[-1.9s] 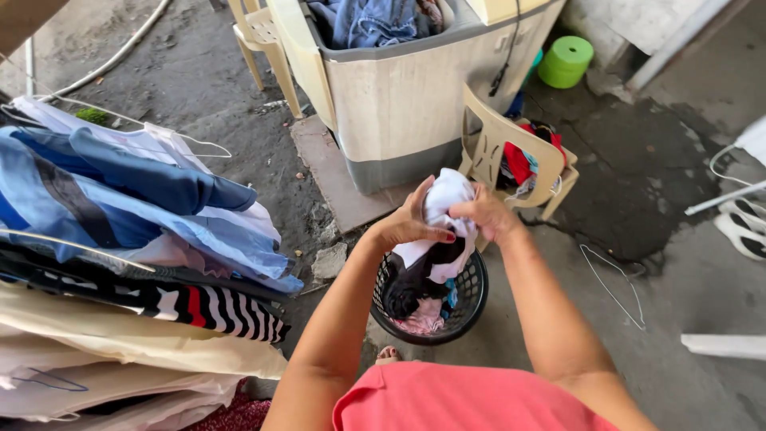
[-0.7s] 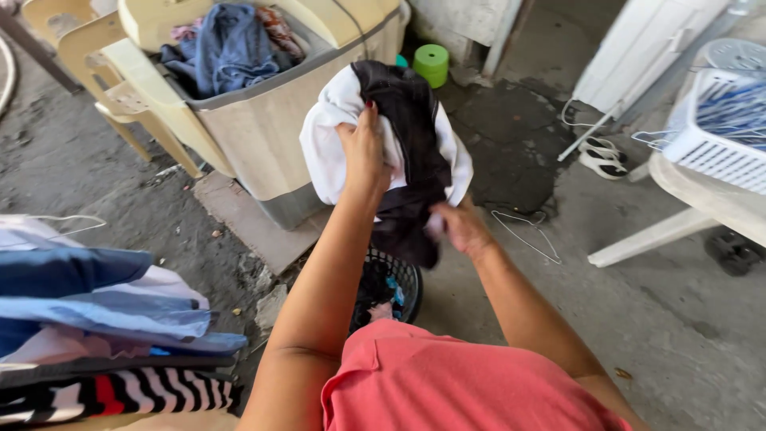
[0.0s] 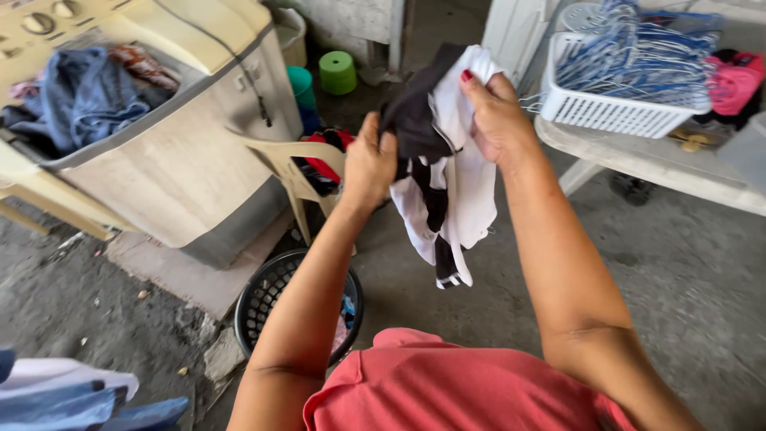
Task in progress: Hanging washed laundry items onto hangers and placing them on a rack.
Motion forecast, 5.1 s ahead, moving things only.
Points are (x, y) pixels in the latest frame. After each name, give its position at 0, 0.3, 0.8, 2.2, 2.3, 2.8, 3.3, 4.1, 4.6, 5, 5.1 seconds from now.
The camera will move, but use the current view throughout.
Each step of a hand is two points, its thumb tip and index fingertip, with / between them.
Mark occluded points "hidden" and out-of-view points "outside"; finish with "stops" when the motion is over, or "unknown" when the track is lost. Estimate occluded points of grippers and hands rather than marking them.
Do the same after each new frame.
black and white shirt: (445, 156) (485, 143) (566, 156) (590, 70) (594, 65) (600, 65) (582, 66) (575, 74) (586, 69) (575, 65) (574, 65)
left hand: (392, 133)/(379, 114) (439, 87)/(429, 95) (557, 142)/(562, 131) (596, 29)/outside (601, 25)/outside (610, 4)/(589, 8) (583, 1)/outside (579, 16)/(578, 4) (581, 22)/outside (573, 21)/outside (574, 21)/outside
right hand: (465, 73)/(459, 64) (566, 57)/(565, 61) (645, 52)/(649, 56) (665, 42)/(654, 26) (656, 32)/(645, 18) outside (605, 42)/(603, 33) (629, 60)/(634, 62) (613, 69)/(613, 74) (619, 73)/(613, 74) (619, 61)/(613, 65)

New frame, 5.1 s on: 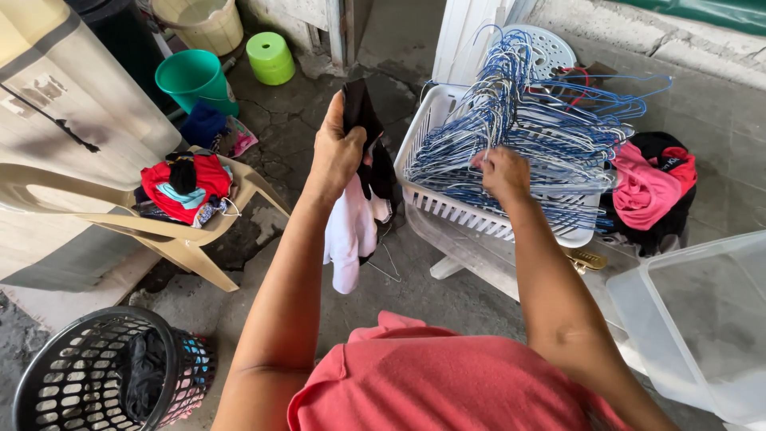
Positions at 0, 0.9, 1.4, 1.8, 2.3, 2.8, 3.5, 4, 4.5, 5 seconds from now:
black and white shirt: (359, 192) (406, 199) (406, 209) (402, 200) (398, 213) (397, 216) (403, 211) (395, 208) (383, 216) (393, 212)
white wire hanger: (493, 168) (580, 157) (573, 143) (543, 128) (534, 123) (548, 110) (535, 136) (535, 180) (514, 184) (532, 174)
left hand: (360, 132)/(357, 86) (407, 124)/(398, 87) (433, 138)/(415, 102) (431, 132)/(414, 102) (414, 143)/(413, 122) (422, 141)/(422, 130) (421, 123)/(422, 117) (390, 116)/(391, 114) (388, 126)/(387, 119) (398, 127)/(398, 118)
right hand: (479, 159)/(472, 162) (583, 143)/(579, 140) (577, 132)/(571, 130) (531, 118)/(518, 119) (511, 116)/(501, 120) (516, 113)/(512, 118) (501, 131)/(499, 127) (538, 188)/(556, 162) (492, 203)/(490, 190) (537, 164)/(539, 157)

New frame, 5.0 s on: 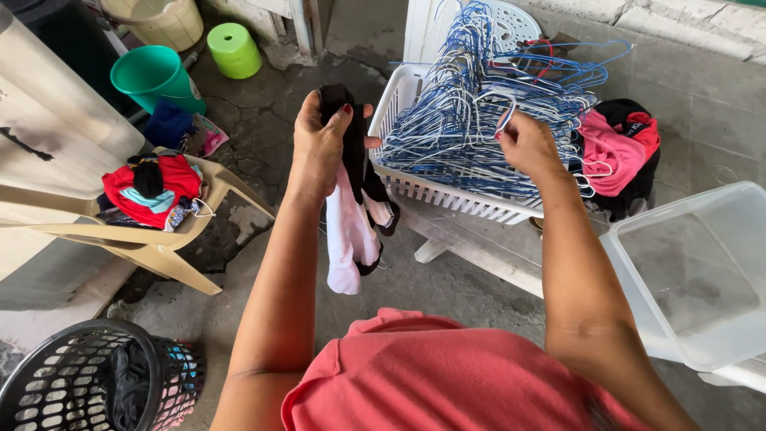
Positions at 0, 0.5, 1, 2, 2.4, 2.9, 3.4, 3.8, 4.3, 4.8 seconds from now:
black and white shirt: (353, 194) (362, 200) (354, 200) (363, 196) (361, 196) (359, 199) (357, 227) (345, 258) (324, 270) (362, 270)
white wire hanger: (497, 146) (497, 151) (510, 129) (522, 147) (530, 152) (582, 134) (586, 183) (550, 212) (559, 216) (568, 221)
bunch of blue and white wire hangers: (473, 165) (473, 166) (493, 145) (487, 160) (489, 150) (534, 135) (530, 157) (494, 165) (499, 156) (526, 187)
left hand: (348, 104)/(348, 96) (363, 109)/(360, 101) (351, 117)/(348, 104) (370, 109)/(360, 94) (359, 112)/(350, 101) (365, 113)/(353, 107) (358, 144)/(345, 136) (350, 163)/(339, 151) (330, 179)/(318, 169) (381, 182)/(371, 167)
right hand: (499, 136)/(501, 129) (461, 179)/(454, 167) (486, 118)/(505, 120) (471, 169)/(490, 135) (493, 141)/(497, 132) (543, 99)/(543, 82) (545, 146)/(549, 134) (496, 165)/(500, 159) (533, 151)/(532, 139) (551, 173)/(557, 163)

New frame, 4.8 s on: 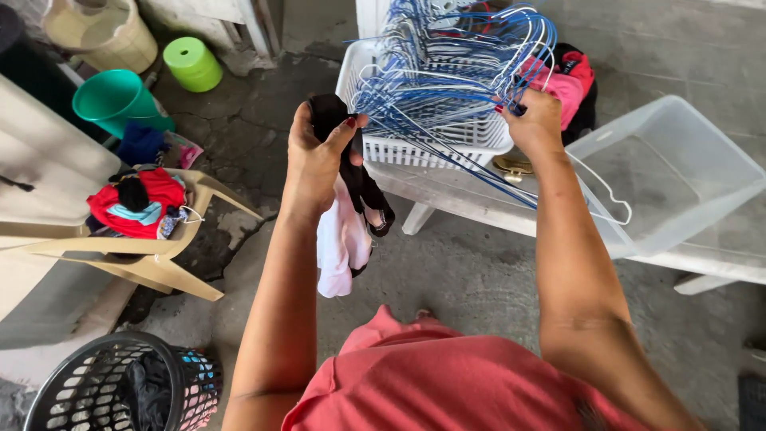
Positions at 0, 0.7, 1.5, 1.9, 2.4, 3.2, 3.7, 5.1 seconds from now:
black and white shirt: (347, 204) (472, 180) (463, 194) (485, 202) (540, 199) (655, 175) (625, 186) (554, 212)
white wire hanger: (527, 150) hidden hidden hidden (750, 132) (682, 125) (707, 121) (707, 121)
bunch of blue and white wire hangers: (485, 126) (551, 147) (503, 143) (521, 147) (687, 139) (634, 150) (646, 151) (675, 139)
left hand: (350, 119)/(340, 109) (464, 92)/(453, 83) (459, 108)/(443, 100) (468, 114)/(454, 104) (533, 106)/(520, 94) (674, 88)/(664, 62) (641, 103)/(635, 76) (584, 138)/(546, 116)
right hand: (504, 109)/(508, 99) (575, 141)/(570, 144) (524, 134)/(520, 140) (545, 132)/(542, 133) (686, 122)/(690, 110) (640, 129)/(640, 115) (634, 132)/(629, 131) (647, 140)/(647, 136)

